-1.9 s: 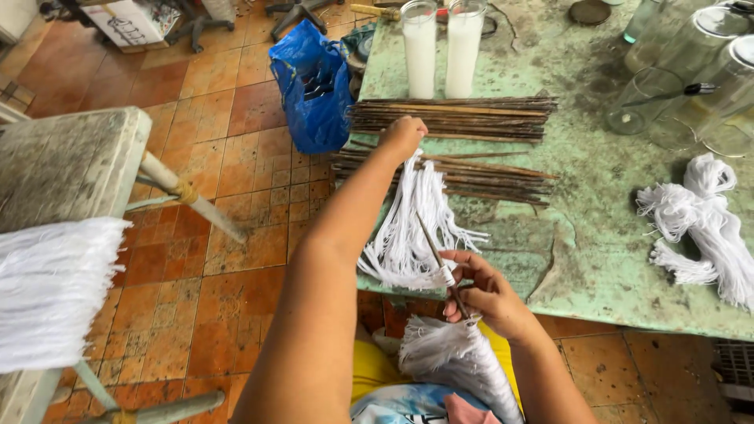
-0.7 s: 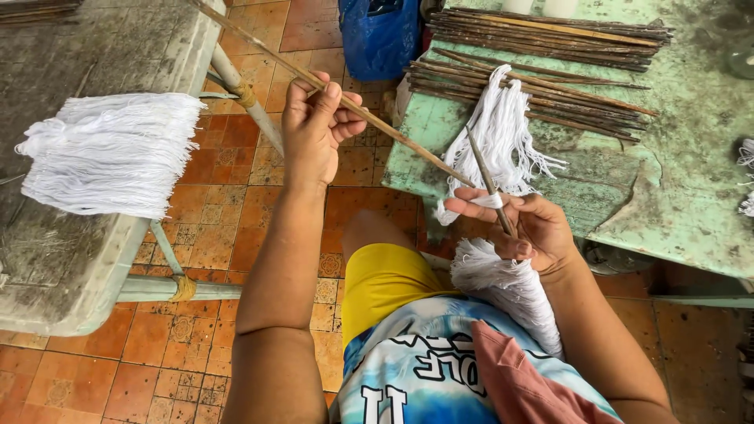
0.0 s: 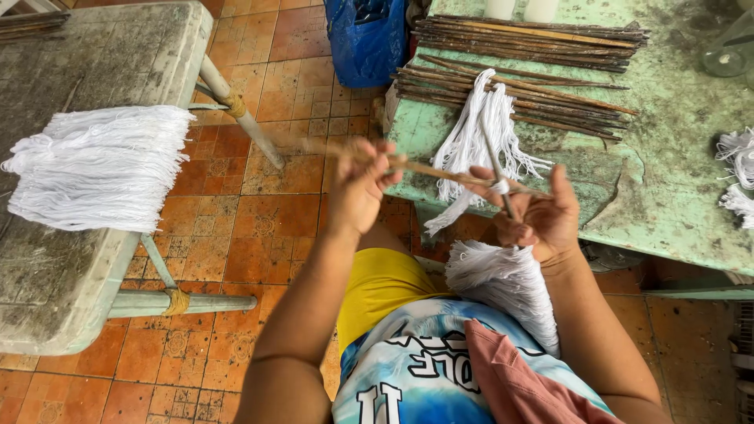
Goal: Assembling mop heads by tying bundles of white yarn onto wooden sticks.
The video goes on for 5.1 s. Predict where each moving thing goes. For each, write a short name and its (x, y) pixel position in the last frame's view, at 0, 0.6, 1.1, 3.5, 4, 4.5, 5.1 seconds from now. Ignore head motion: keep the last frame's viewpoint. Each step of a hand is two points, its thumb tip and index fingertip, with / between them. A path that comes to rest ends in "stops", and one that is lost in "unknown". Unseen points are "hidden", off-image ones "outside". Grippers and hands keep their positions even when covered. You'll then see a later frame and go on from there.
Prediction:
dark stick loaded with white yarn: (504, 273) (491, 281) (484, 289) (699, 190) stops
light brown wooden stick: (395, 163) (438, 207) (371, 150) (389, 163) (398, 166) (437, 156) (429, 168)
small white yarn bundle: (477, 198) (456, 206) (364, 162) (380, 192) (392, 196) (414, 178) (466, 175)
left hand: (384, 154)/(374, 153) (419, 220)/(419, 173) (388, 177)/(399, 171) (373, 197)/(369, 192) (379, 202)/(377, 194) (390, 176)/(405, 159) (412, 182)/(416, 173)
right hand: (559, 167)/(476, 171) (468, 193)/(439, 182) (429, 225)/(430, 181) outside unknown

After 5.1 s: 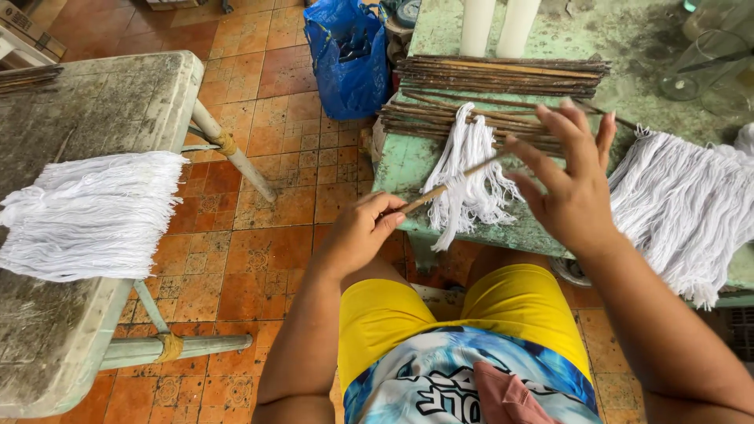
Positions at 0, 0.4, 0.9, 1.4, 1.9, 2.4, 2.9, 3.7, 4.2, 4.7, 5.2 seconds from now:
light brown wooden stick: (418, 201) (446, 139) (402, 193) (459, 154) (472, 163) (471, 166) (471, 169) stops
small white yarn bundle: (454, 206) (449, 168) (444, 235) (465, 216) stops
left hand: (403, 216)/(406, 206) (449, 224)/(448, 217) (426, 192)/(444, 179) (460, 219)/(460, 214) (455, 215)/(457, 216) (449, 209)/(457, 218) (450, 212)/(457, 218) (451, 212)/(456, 219) (444, 206)/(448, 215) (457, 219)/(455, 221) (451, 212)/(452, 220)
right hand: (507, 167)/(509, 140) (447, 199)/(441, 203) (474, 222)/(465, 207) (474, 211)/(480, 220) (470, 211)/(478, 218) (468, 215)/(482, 226) (469, 219)/(486, 230) (472, 218)/(481, 227) (473, 212)/(479, 225) (468, 215)/(476, 223) (470, 221)/(471, 223)

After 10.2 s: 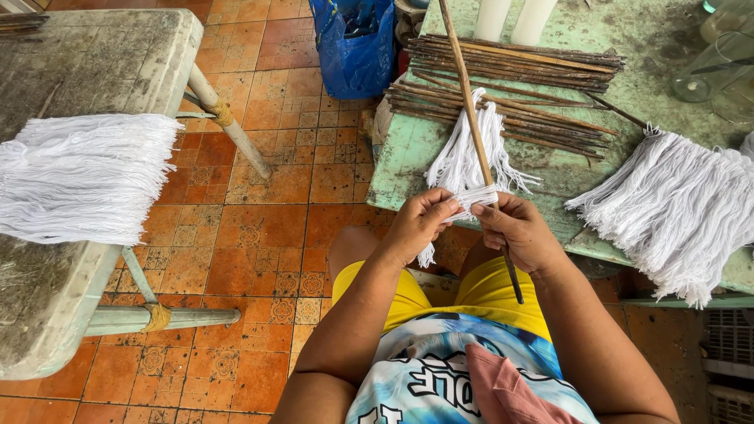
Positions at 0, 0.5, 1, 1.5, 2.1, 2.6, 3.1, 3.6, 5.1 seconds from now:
light brown wooden stick: (482, 153) (479, 154) (485, 153) (468, 157) (470, 151) (481, 148) (484, 152) (446, 178) (461, 258)
small white yarn bundle: (471, 200) (470, 202) (472, 201) (465, 194) (463, 198) (469, 194) (469, 196) (415, 168) (422, 233)
single white yarn strand: hidden hidden hidden hidden hidden hidden hidden (452, 233) (486, 302)
left hand: (458, 198)/(462, 207) (462, 207)/(460, 213) (470, 213)/(464, 219) (449, 192)/(450, 205) (458, 217)/(450, 217) (463, 206)/(457, 208) (464, 207)/(454, 213) (409, 170)/(416, 171) (403, 198)/(420, 210)
right hand: (474, 204)/(479, 215) (474, 211)/(485, 223) (475, 207)/(485, 219) (472, 207)/(473, 208) (468, 209)/(475, 212) (475, 214)/(482, 212) (473, 212)/(479, 216) (459, 232)/(462, 226) (467, 281)/(456, 267)

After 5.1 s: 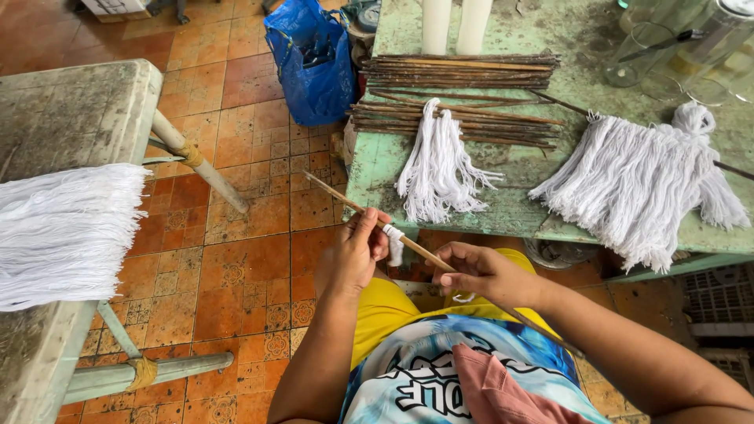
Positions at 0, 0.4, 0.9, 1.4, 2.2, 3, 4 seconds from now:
light brown wooden stick: (434, 259) (439, 247) (485, 202) (478, 166) (443, 185) (380, 129) (448, 115)
small white yarn bundle: (394, 241) (409, 229) (422, 203) (459, 172) (457, 186) (398, 175) (429, 175)
single white yarn strand: (463, 298) (478, 296) (523, 281) (486, 262) hidden (457, 279) (558, 234)
left hand: (371, 211)/(388, 220) (398, 208)/(427, 207) (381, 235)/(391, 245) (428, 259)/(433, 253) (409, 248)/(410, 218) (380, 194)/(390, 204) (410, 117)/(417, 116)
right hand: (442, 281)/(430, 269) (448, 259)/(435, 254) (498, 209)/(471, 205) (476, 173)/(462, 169) (411, 252)/(409, 258) (387, 305)/(387, 307) (568, 240)/(563, 239)

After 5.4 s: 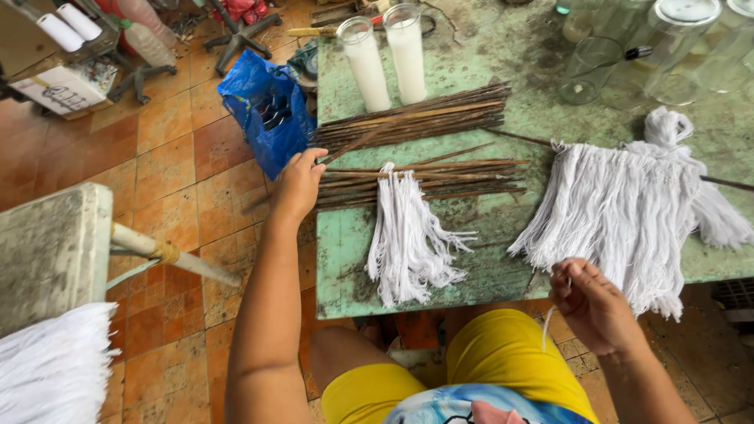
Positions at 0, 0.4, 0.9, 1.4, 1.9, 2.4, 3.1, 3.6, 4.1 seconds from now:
dark brown wooden stick: (330, 158) (238, 342) (276, 360) (383, 350) (425, 347) (360, 241) (361, 227) stops
single white yarn strand: (550, 316) (486, 278) (492, 318) (523, 285) (401, 368) (411, 303) hidden hidden hidden
left hand: (317, 165)/(324, 153) (298, 322)/(292, 320) (314, 361)/(313, 347) (360, 375)/(369, 350) (405, 377)/(401, 329) (338, 288)/(345, 277) (277, 278)/(268, 265) (315, 346)/(312, 344) (318, 340)/(314, 344)
right hand: (572, 270)/(565, 271) (480, 292)/(476, 262) (486, 308)/(488, 265) (513, 296)/(521, 250) (416, 384)/(404, 360) (474, 314)/(470, 314) (492, 347)/(497, 344) (469, 369)/(472, 371) (741, 203)/(730, 172)

